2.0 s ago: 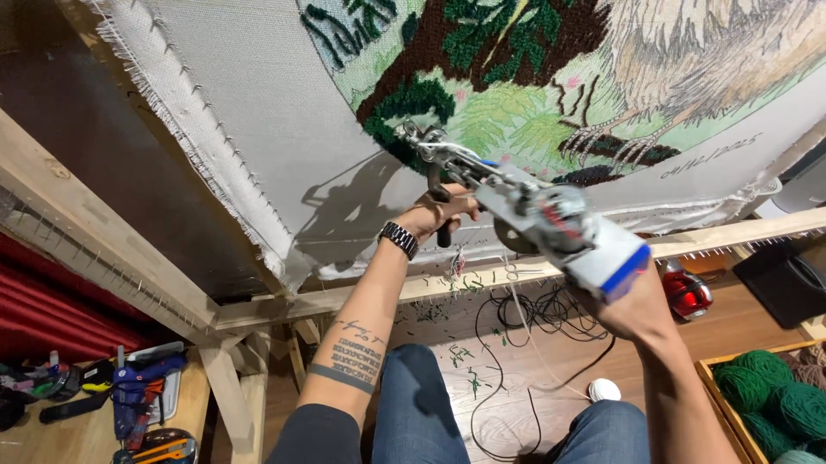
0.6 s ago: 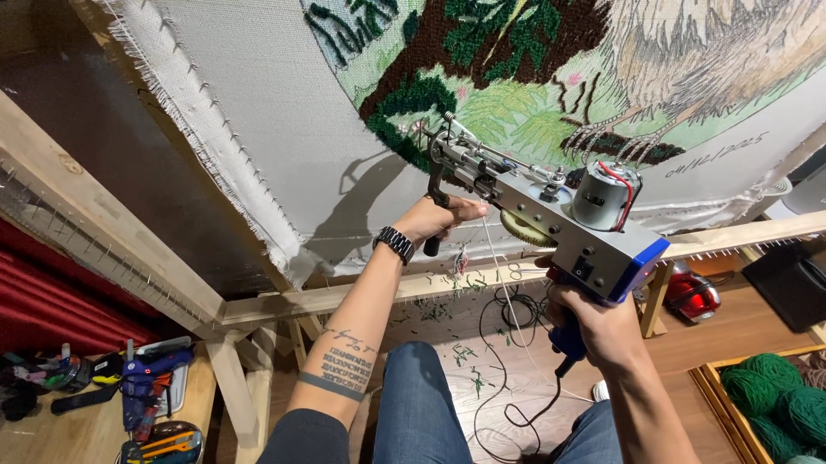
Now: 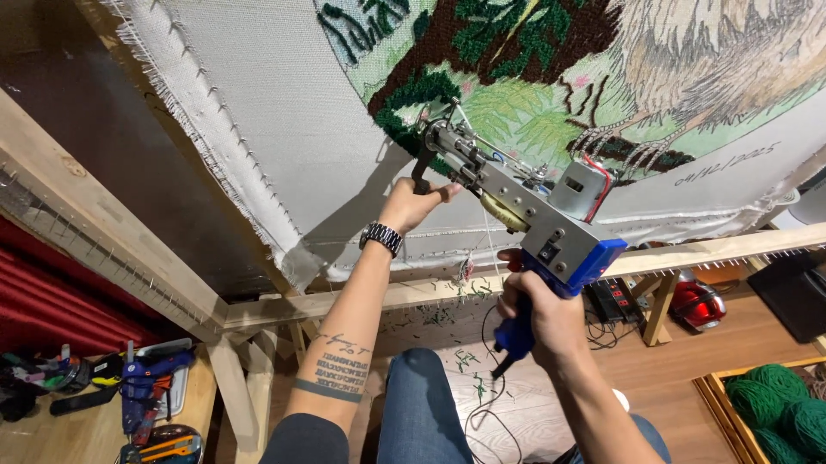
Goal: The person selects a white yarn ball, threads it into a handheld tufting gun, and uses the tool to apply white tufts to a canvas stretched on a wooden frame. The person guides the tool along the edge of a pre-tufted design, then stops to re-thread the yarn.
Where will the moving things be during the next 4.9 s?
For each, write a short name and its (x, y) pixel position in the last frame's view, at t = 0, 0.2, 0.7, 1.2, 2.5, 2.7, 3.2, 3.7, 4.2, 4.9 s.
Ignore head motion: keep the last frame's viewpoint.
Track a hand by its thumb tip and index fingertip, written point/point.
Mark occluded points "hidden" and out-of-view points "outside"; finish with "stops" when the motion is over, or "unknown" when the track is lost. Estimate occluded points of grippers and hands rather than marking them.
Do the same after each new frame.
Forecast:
silver and blue tufting gun: (527, 214) (525, 210) (526, 211) (554, 223) (614, 249) (612, 246) (612, 247) (594, 254) (611, 240) (591, 208)
white yarn strand: (492, 245) (482, 234) (508, 238) (479, 128) (539, 272) (536, 274) (534, 275) (532, 303) (536, 276) (471, 276)
left hand: (460, 191)/(448, 203) (438, 179)/(417, 202) (431, 175)/(421, 204) (477, 199)/(472, 187) (427, 145)/(422, 136) (427, 132)/(423, 130) (438, 173)/(439, 165) (514, 236)/(500, 219) (519, 214)/(509, 221) (474, 192)/(480, 193)
right hand: (507, 278)/(500, 261) (493, 270)/(484, 252) (487, 269)/(486, 259) (521, 287)/(515, 260) (610, 329)/(610, 307) (614, 333)/(626, 313) (608, 328)/(602, 305) (607, 334)/(615, 296) (616, 315)/(622, 317) (590, 287)/(570, 254)

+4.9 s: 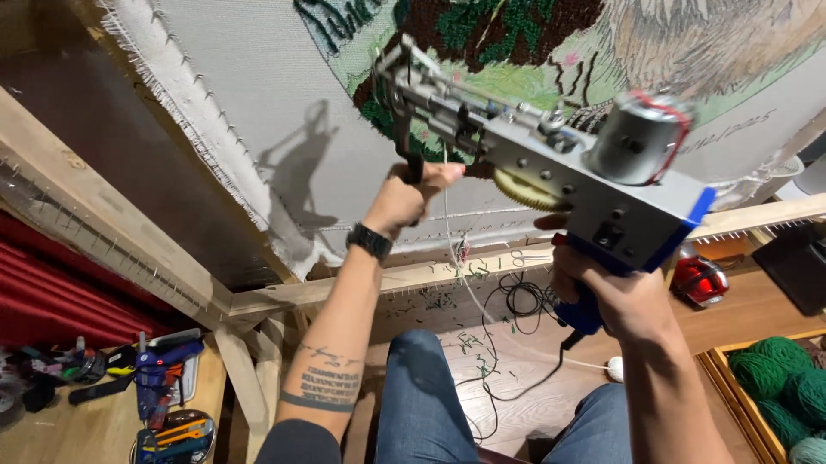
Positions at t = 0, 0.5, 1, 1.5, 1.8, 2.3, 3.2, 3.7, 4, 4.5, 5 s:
silver and blue tufting gun: (558, 177) (568, 210) (561, 220) (478, 273) (468, 331) (472, 355) (463, 357) stops
white yarn strand: (453, 251) (465, 252) (462, 280) (423, 299) hidden hidden (407, 304) (459, 278) (473, 277) (460, 272) (410, 285)
thin wire yarn threader: hidden hidden hidden hidden (486, 209) (486, 209) (486, 209) (488, 199) (489, 194) (400, 238) (364, 328)
left hand: (456, 171)/(463, 172) (478, 210)/(477, 212) (470, 222)/(468, 226) (417, 268)/(417, 271) (400, 347)/(404, 348) (408, 355)/(411, 368) (341, 275)/(343, 265) (497, 210)/(485, 206) (487, 204)/(482, 210) (401, 243)/(401, 241) (362, 332)/(365, 325)
right hand: (561, 254)/(544, 224) (567, 273)/(556, 271) (589, 269)/(596, 257) (497, 321)/(504, 293) (482, 375)/(491, 348) (538, 366)/(528, 345) (417, 276)/(409, 279) (469, 259)/(461, 262) (481, 259)/(475, 258) (458, 254)/(455, 253) (410, 286)/(407, 285)

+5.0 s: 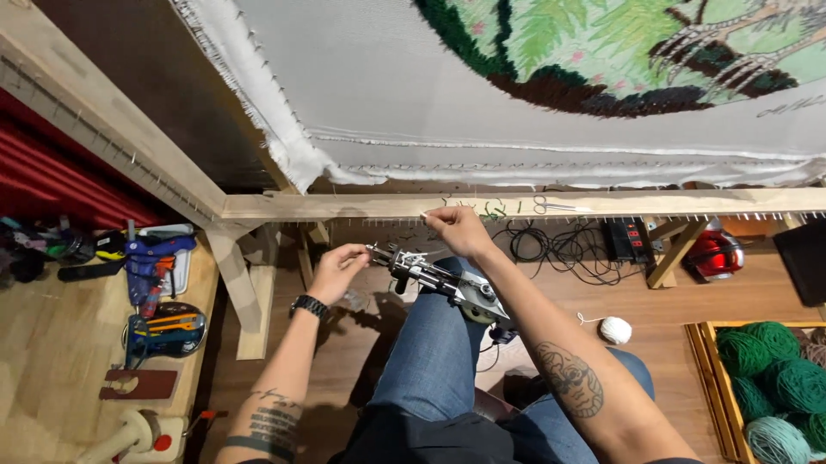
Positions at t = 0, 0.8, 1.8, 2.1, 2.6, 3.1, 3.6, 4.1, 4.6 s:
white yarn strand: (426, 217) (375, 245) (398, 232) (391, 232) (391, 234) (388, 237) (375, 245) (370, 250) (372, 256)
thin wire yarn threader: (368, 254) (374, 248) (389, 233) (387, 233) (387, 238) (381, 242) (366, 250) (363, 253) (362, 264)
left hand: (365, 258)/(369, 251) (371, 253)/(373, 236) (384, 239)/(387, 226) (385, 237)/(388, 225) (387, 241)/(390, 237) (379, 242)/(385, 236) (364, 252)/(365, 251) (360, 257)/(362, 247) (356, 267)/(360, 264)
right hand: (425, 218)/(422, 216) (379, 246)/(380, 244) (395, 241)/(393, 230) (393, 236)/(389, 232) (389, 229)/(387, 231) (393, 234)/(391, 234) (386, 245)/(380, 241) (384, 253)/(380, 254) (380, 257)/(381, 254)

